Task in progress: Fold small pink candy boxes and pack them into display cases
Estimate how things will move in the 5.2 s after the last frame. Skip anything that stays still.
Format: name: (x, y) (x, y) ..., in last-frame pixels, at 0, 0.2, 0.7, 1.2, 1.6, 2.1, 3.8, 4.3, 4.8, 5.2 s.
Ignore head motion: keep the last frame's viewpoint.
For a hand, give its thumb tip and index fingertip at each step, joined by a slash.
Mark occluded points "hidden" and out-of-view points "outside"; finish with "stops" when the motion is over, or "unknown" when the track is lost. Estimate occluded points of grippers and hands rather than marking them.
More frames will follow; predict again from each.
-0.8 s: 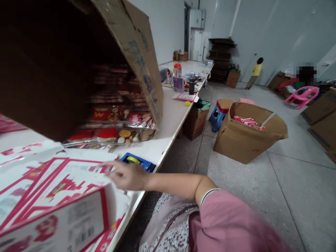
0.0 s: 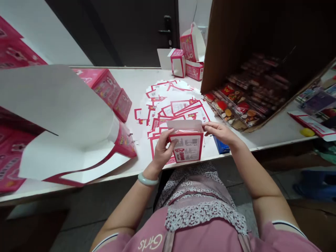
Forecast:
small pink candy box: (187, 145) (187, 147) (184, 147) (185, 150) (183, 144) (191, 138) (42, 110) (116, 146) (110, 151) (107, 157)
pink display case with white lid: (79, 143) (79, 143) (79, 143) (79, 143) (79, 143) (79, 143) (73, 155) (97, 143) (94, 143) (94, 144)
left hand: (177, 139)/(174, 128) (174, 140)/(174, 136) (178, 147)/(178, 139) (179, 153)/(181, 148) (176, 142)/(172, 138) (183, 138)/(181, 133) (18, 134)/(13, 125) (98, 152)/(104, 147) (98, 155)/(102, 149) (97, 159)/(103, 153)
right hand: (201, 127)/(202, 131) (200, 133)/(198, 133) (197, 141)/(198, 139) (198, 150)/(194, 145) (220, 139)/(219, 131) (229, 143)/(226, 145) (117, 156)/(106, 150) (109, 169)/(110, 166) unknown

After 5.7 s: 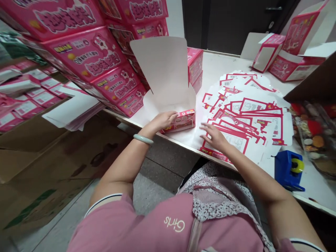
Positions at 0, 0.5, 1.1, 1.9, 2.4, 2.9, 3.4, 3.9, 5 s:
small pink candy box: (180, 121) (170, 118) stops
small pink candy box: (227, 146) (227, 143) (231, 148) (274, 129) (276, 111) (302, 107) (272, 132) (308, 161) (303, 155)
clear candy packet: hidden hidden hidden (327, 127) outside outside outside hidden hidden
left hand: (177, 115)/(178, 117) (203, 125)/(204, 116) (221, 137)/(228, 129) (245, 131)/(242, 121) (237, 126)/(239, 113) (242, 124)/(258, 103) (241, 142)/(263, 129) (254, 148)/(257, 120) (254, 144)/(264, 144)
right hand: (200, 136)/(197, 128) (242, 155)/(244, 145) (243, 148)/(244, 143) (256, 134)/(256, 133) (282, 131)/(285, 128) outside (315, 158)/(316, 142) (300, 154)/(321, 135) (281, 156)/(282, 149)

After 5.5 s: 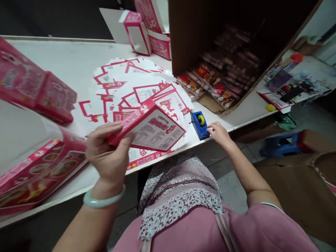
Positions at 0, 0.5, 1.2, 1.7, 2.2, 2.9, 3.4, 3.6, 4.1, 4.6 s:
small pink candy box: (152, 129) (162, 130) (153, 125) (167, 132) (165, 141) (164, 140) (162, 133) (160, 131) (165, 134) (161, 138)
left hand: (135, 133)/(120, 126) (157, 133)/(150, 124) (124, 125)/(119, 118) (152, 133)/(141, 116) (149, 148)/(147, 139) (150, 140)/(142, 137) (154, 133)/(150, 125) (154, 133)/(147, 124) (158, 135)/(167, 121) (75, 159)/(104, 122)
right hand: (208, 127)/(207, 128) (206, 137)/(208, 141) (183, 124)/(187, 107) (166, 106)/(170, 114) (171, 134)/(171, 131) (186, 132)/(183, 121) (208, 130)/(206, 132) (208, 136)/(209, 139) (164, 125)/(161, 110) (174, 129)/(170, 124)

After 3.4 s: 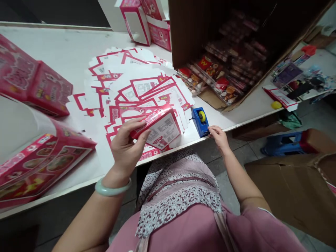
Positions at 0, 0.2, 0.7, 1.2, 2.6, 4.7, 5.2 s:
small pink candy box: (160, 128) (159, 126) (161, 130) (153, 136) outside stops
clear candy packet: hidden hidden hidden hidden hidden (208, 74) (196, 87)
left hand: (151, 130)/(145, 121) (150, 129)/(142, 120) (155, 132)/(164, 117) (57, 158)/(93, 117) (135, 135)/(138, 130) unknown
right hand: (209, 127)/(206, 129) (208, 132)/(209, 136) (161, 122)/(158, 104) (172, 126)/(168, 121) (170, 146)/(165, 145) (203, 71)/(207, 68) (203, 85)/(201, 82)

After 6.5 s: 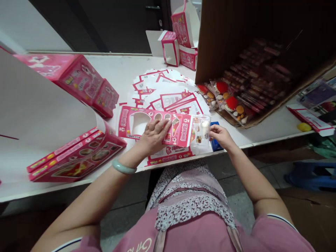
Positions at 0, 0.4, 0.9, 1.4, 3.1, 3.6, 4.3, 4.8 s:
small pink candy box: (155, 126) (182, 137) (179, 137) (179, 140) (183, 131) (184, 132) (174, 146) (175, 149)
left hand: (169, 139)/(172, 123) (170, 140)/(157, 117) (164, 138)/(159, 127) (170, 139)/(173, 136) (172, 128)/(179, 117) (170, 141)/(154, 122) (162, 145)/(163, 139) (167, 147)/(169, 146)
right hand: (204, 133)/(207, 133) (197, 131)/(201, 109) (197, 126)/(196, 118) (194, 135)/(190, 131) (192, 129)/(199, 109) (195, 111)/(193, 113) (188, 136)/(188, 133) (187, 138)/(187, 139)

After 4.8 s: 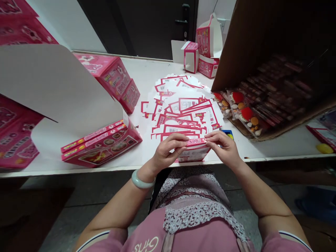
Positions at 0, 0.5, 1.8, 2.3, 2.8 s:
small pink candy box: (193, 149) (194, 149) (197, 140) (151, 131) (104, 128)
left hand: (186, 146)/(189, 145) (189, 149)/(186, 145) (193, 139)/(200, 131) (140, 125)/(147, 119) (95, 128)/(95, 127)
right hand: (205, 141)/(205, 142) (210, 149)/(206, 146) (199, 134)/(203, 119) (177, 132)/(169, 129) (184, 147)/(183, 137)

